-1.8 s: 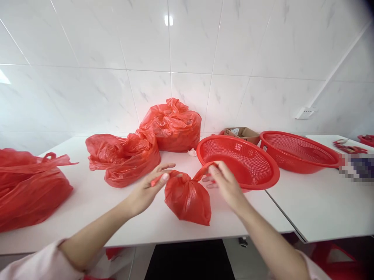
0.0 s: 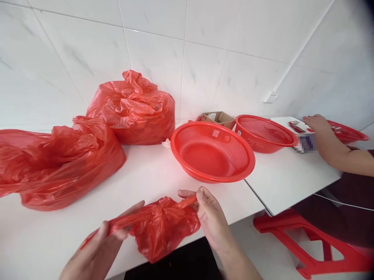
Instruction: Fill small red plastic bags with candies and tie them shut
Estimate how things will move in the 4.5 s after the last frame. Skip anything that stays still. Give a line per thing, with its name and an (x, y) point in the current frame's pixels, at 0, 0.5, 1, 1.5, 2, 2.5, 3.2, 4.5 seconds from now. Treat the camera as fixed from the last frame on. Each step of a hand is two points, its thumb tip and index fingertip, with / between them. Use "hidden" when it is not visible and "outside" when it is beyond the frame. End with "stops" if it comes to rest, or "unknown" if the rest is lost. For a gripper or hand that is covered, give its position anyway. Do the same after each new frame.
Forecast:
small red plastic bag: (164, 227) (161, 220) (159, 235) (140, 227) (151, 230) (145, 251) (153, 252) (162, 233)
right hand: (195, 192)/(193, 204) (194, 190)/(196, 200) (148, 191)/(144, 180) (175, 220)/(172, 213) (154, 208)/(150, 198) (153, 213)/(149, 213) (164, 225)/(165, 196) (161, 214)/(164, 215)

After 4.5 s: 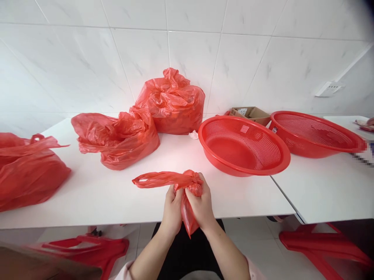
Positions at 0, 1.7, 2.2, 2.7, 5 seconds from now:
small red plastic bag: (188, 198) hidden outside hidden hidden
right hand: (189, 185)/(191, 186) (175, 205)/(175, 204) (175, 205)/(173, 204) (273, 171)/(271, 162) unknown

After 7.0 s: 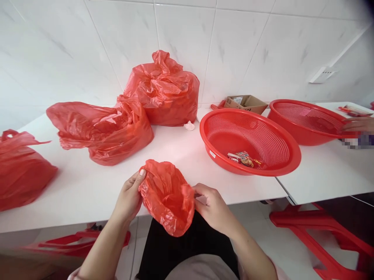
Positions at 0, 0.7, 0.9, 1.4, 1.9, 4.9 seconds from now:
small red plastic bag: (167, 197) (167, 188) (173, 189) (181, 176) (175, 206) (193, 197)
red printed candy packet: (245, 159) (245, 159) (245, 159) (245, 159) (245, 159) (193, 182)
left hand: (147, 170)/(155, 170) (130, 161)/(129, 161) (162, 190)/(163, 183) (145, 179)/(146, 179) (146, 206)/(146, 211) (168, 192)/(160, 168)
right hand: (189, 196)/(182, 195) (234, 175)/(232, 176) (224, 180)/(225, 179) (246, 199)/(246, 190) (197, 191)/(180, 183) unknown

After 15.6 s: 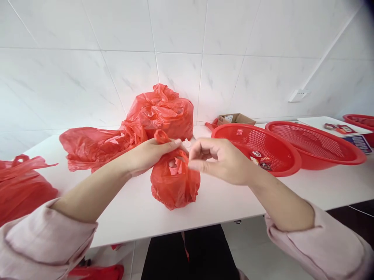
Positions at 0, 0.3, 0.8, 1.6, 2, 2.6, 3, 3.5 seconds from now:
small red plastic bag: (175, 179) (185, 177) (174, 194) (194, 208) (179, 194) (183, 202) (186, 201) (186, 203)
left hand: (185, 142)/(186, 158) (181, 164)/(188, 170) (157, 170)/(164, 167) (194, 183)/(195, 187) (177, 168)/(183, 173) (175, 167)/(186, 169) (182, 172)/(191, 163) (180, 171)/(191, 166)
right hand: (188, 161)/(193, 161) (189, 149)/(177, 149) (200, 168)/(204, 174) (163, 162)/(174, 159) (176, 196)/(180, 158) (184, 185)/(179, 168) (200, 153)/(200, 160) (192, 167)/(194, 156)

